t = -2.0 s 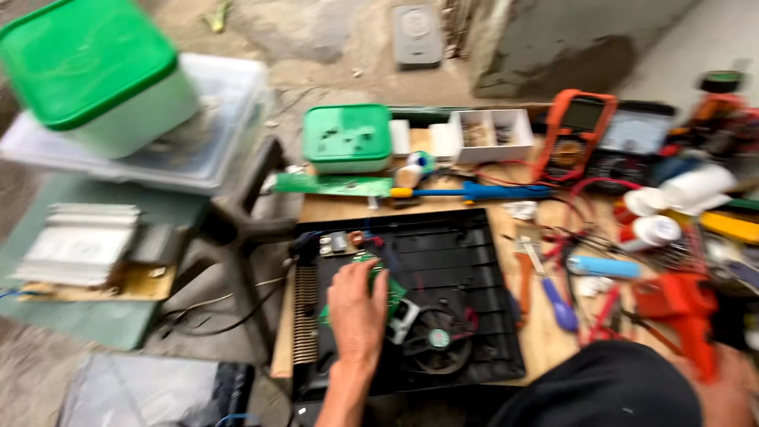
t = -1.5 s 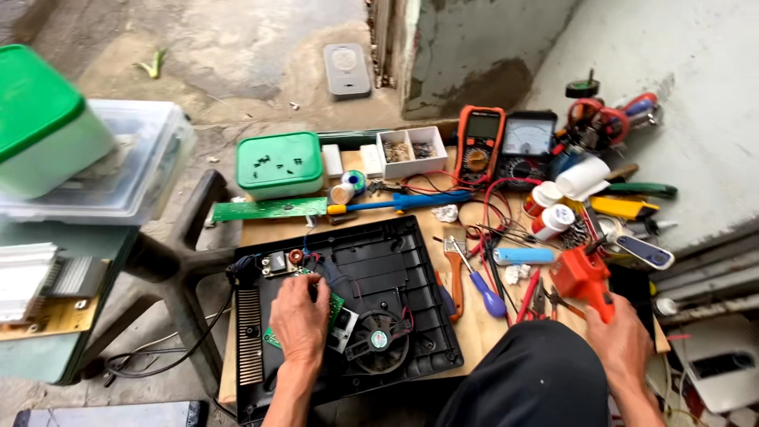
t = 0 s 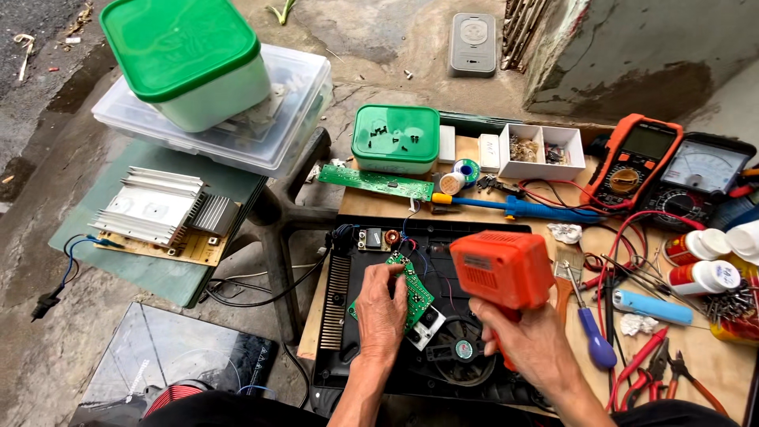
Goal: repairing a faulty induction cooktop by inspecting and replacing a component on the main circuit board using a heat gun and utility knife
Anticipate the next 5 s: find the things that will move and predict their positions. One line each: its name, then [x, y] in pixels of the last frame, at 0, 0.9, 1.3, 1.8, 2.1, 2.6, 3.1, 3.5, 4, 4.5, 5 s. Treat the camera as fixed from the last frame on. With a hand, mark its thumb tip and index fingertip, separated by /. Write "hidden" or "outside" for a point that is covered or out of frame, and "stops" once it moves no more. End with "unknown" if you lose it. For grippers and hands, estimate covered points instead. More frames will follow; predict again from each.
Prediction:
orange soldering gun: [503, 275] [484, 305] [472, 324] [475, 323] [481, 319] [475, 324] [476, 323] [478, 323] [475, 325] [466, 332] [454, 332]
green main circuit board with small heatsink: [403, 297] [397, 308] stops
left hand: [403, 279]/[403, 270] [408, 266]/[404, 262] stops
right hand: [472, 308]/[470, 311] [455, 330]/[461, 345] [452, 352]/[467, 352] [451, 348]/[462, 335] [451, 342]/[466, 326] [453, 353]/[464, 337] [452, 352]/[465, 340] [454, 352]/[471, 347] [454, 355]/[468, 340] [464, 365]/[470, 348] [465, 351]/[468, 334]

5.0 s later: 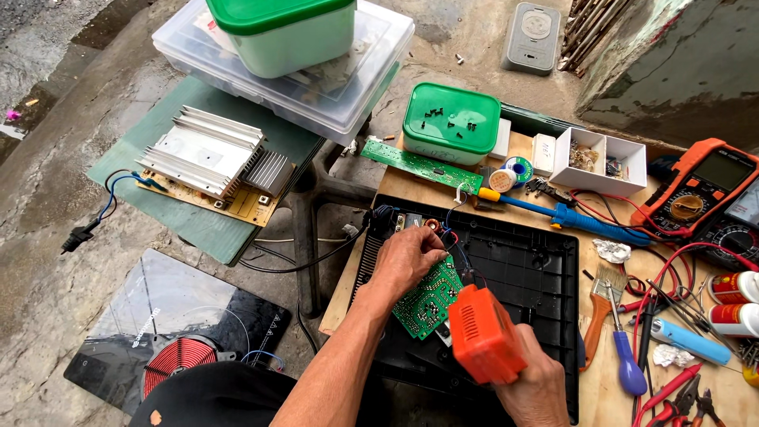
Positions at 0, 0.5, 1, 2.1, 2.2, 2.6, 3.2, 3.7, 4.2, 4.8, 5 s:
orange soldering gun: [485, 333] [517, 326] [512, 327] [512, 326] [534, 321] [532, 319] [528, 323] [529, 321] [523, 316] [518, 305] [518, 305]
right hand: [495, 354]/[501, 338] [482, 346]/[493, 352] [480, 351]/[497, 347] [497, 348]/[512, 340] [499, 334]/[501, 342] [496, 329]/[495, 345] [488, 335]/[490, 346] [493, 334]/[497, 337] [485, 331]/[489, 343] [483, 318]/[485, 335] [482, 319]/[485, 338]

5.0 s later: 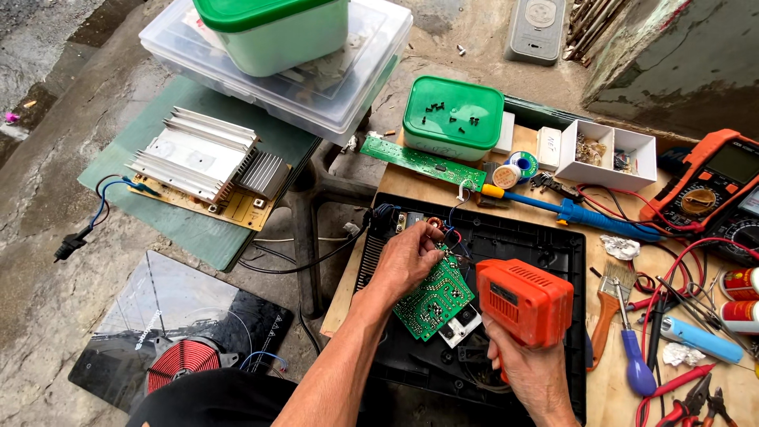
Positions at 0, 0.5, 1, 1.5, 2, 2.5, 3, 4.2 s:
orange soldering gun: [523, 305] [520, 305] [532, 304] [517, 305] [519, 304] [523, 297] [524, 292] [593, 326]
left hand: [440, 256]/[440, 241] [439, 255]/[440, 240] [439, 256]/[440, 241] [440, 254]/[441, 239] [439, 256]/[441, 240] [462, 287]/[454, 277] [461, 265]/[450, 264] [462, 275]/[460, 282]
right hand: [486, 319]/[489, 339] [481, 322]/[487, 334] [490, 317]/[493, 320] [480, 321]/[485, 327] [481, 320]/[489, 343] [489, 312]/[489, 325] [490, 310]/[490, 329] [551, 333]/[552, 331]

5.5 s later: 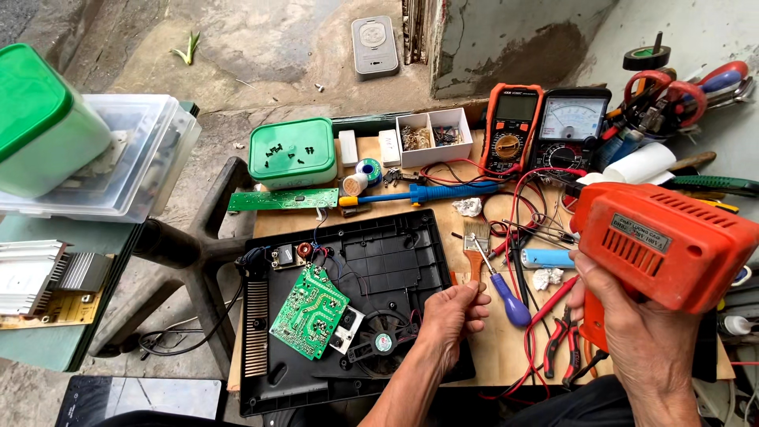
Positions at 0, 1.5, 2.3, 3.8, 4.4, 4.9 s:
orange soldering gun: [656, 251] [628, 255] [610, 256] [563, 202] [572, 205] [572, 205]
green main circuit board with small heatsink: [311, 313] [311, 313] [311, 313] [311, 313] [319, 309] [364, 253]
left hand: [477, 281]/[483, 289] [400, 180]/[402, 190] [371, 157]/[371, 164] [293, 312]/[271, 300] [302, 281]/[303, 278] [283, 274]/[292, 269]
right hand: [579, 250]/[579, 269] [563, 254]/[571, 254] [572, 261]/[583, 244] [570, 220]/[607, 194] [324, 352]/[324, 300] [379, 263]/[384, 248]

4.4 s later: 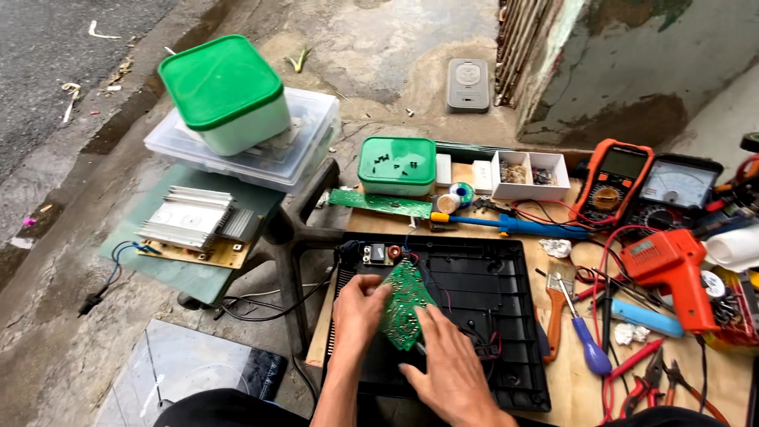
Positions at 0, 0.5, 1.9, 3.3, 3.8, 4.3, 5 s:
green main circuit board with small heatsink: [404, 306] [460, 264] [475, 280] [474, 280] [473, 281] [472, 279] [469, 233]
left hand: [402, 275]/[398, 274] [394, 264]/[395, 262] [382, 275]/[396, 283] [405, 289]/[409, 290] [405, 293]/[411, 290] [417, 300]/[417, 291] [410, 301]/[418, 296]
right hand: [403, 347]/[415, 298] [478, 275]/[480, 263] [492, 283]/[508, 277] [491, 284]/[496, 274] [491, 284]/[497, 274] [497, 277]/[508, 265] [475, 230]/[489, 218]

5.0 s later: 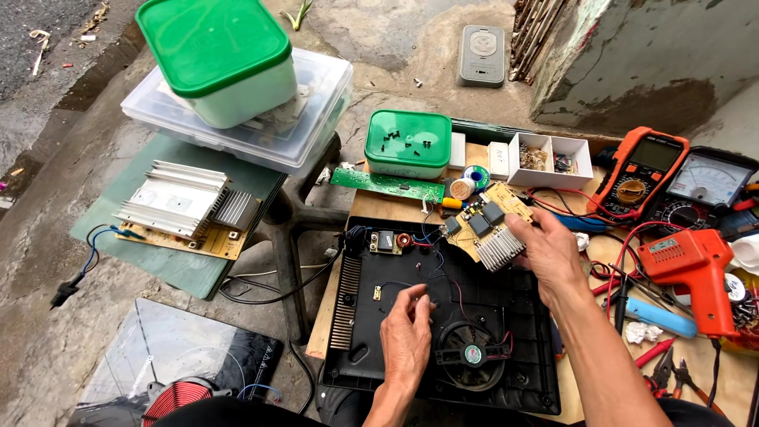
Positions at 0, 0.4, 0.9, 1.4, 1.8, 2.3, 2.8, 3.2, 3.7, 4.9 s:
green main circuit board with small heatsink: [487, 224] [445, 246] [376, 287] [384, 296] [376, 297] [382, 290] stops
small black heat-shrink tube: [556, 265] [556, 265] [556, 265] [555, 262] [553, 258] [551, 252] [487, 296] [475, 296] [491, 309] [498, 308]
left hand: [424, 296]/[431, 290] [388, 260]/[411, 253] [346, 282]/[363, 283] [359, 302]/[364, 299] [359, 296]/[333, 299] [451, 293]/[437, 262] [472, 304]/[477, 292] [454, 297]/[459, 292] [480, 308]/[480, 305] [487, 313]/[487, 308]
right hand: [502, 225]/[514, 211] [421, 304]/[423, 268] [402, 340]/[400, 316] [565, 278]/[557, 273] [556, 256]/[553, 258] [545, 275]/[546, 258] [489, 308]/[494, 278] [477, 309]/[476, 293] [519, 332]/[516, 343] outside

